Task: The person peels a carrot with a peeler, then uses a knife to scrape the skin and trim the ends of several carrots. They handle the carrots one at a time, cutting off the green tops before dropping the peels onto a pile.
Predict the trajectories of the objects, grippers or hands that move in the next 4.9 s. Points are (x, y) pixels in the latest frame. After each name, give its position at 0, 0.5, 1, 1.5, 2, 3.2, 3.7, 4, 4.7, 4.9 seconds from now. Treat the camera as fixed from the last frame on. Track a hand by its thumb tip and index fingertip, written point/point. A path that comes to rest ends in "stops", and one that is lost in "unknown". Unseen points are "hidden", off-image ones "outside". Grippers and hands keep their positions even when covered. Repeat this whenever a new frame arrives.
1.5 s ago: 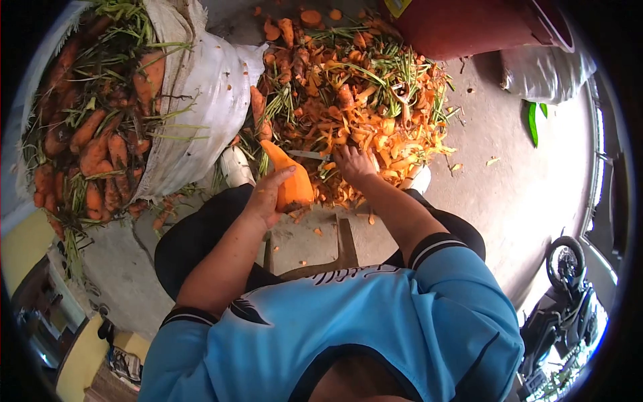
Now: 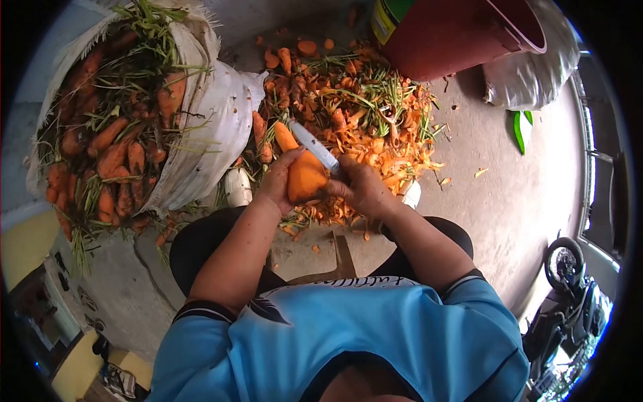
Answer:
large peeled carrot: (302, 171) (304, 175) (301, 175) (323, 172) (326, 183) (325, 180) (321, 184) (317, 181) (329, 180) (327, 183)
kitchen knife: (323, 155) (312, 176) (307, 174) (331, 145) (331, 156) (324, 154) (321, 158) (321, 165) (339, 149) (334, 153)
left hand: (299, 147)/(313, 152) (300, 148)/(310, 155) (294, 148)/(307, 156) (329, 195)/(322, 146) (329, 196)/(320, 161) (321, 200)/(310, 171) (310, 206)/(304, 189) (311, 203)/(301, 185) (333, 214)/(341, 168) (328, 216)/(342, 171)
right hand: (326, 186)/(332, 163) (318, 206)/(337, 184) (315, 194)/(332, 185) (342, 163)/(344, 181) (333, 189)/(351, 181) (333, 197)/(352, 179) (329, 181)/(347, 187) (325, 180)/(341, 192) (346, 194)/(337, 172) (345, 198)/(340, 177)

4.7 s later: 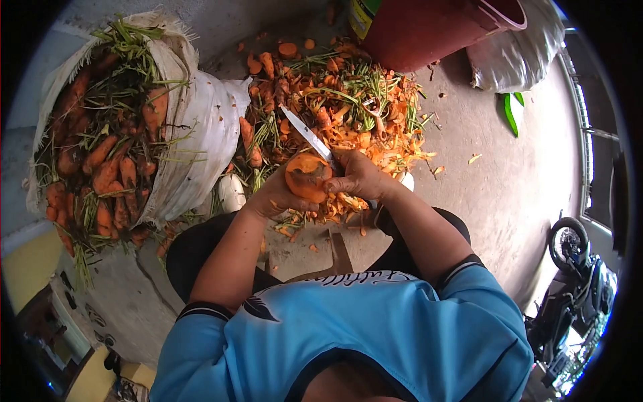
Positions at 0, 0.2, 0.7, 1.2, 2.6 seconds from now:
kitchen knife: (318, 146) (313, 150) (307, 149) (302, 146) (302, 149)
left hand: (313, 210)/(320, 165) (308, 212)/(321, 167) (313, 200)/(315, 162) (315, 188)/(307, 159) (317, 188)/(310, 163)
right hand: (324, 189)/(317, 169) (322, 193)/(320, 173) (316, 177)/(322, 175) (315, 161)/(324, 177) (310, 168)/(328, 176)

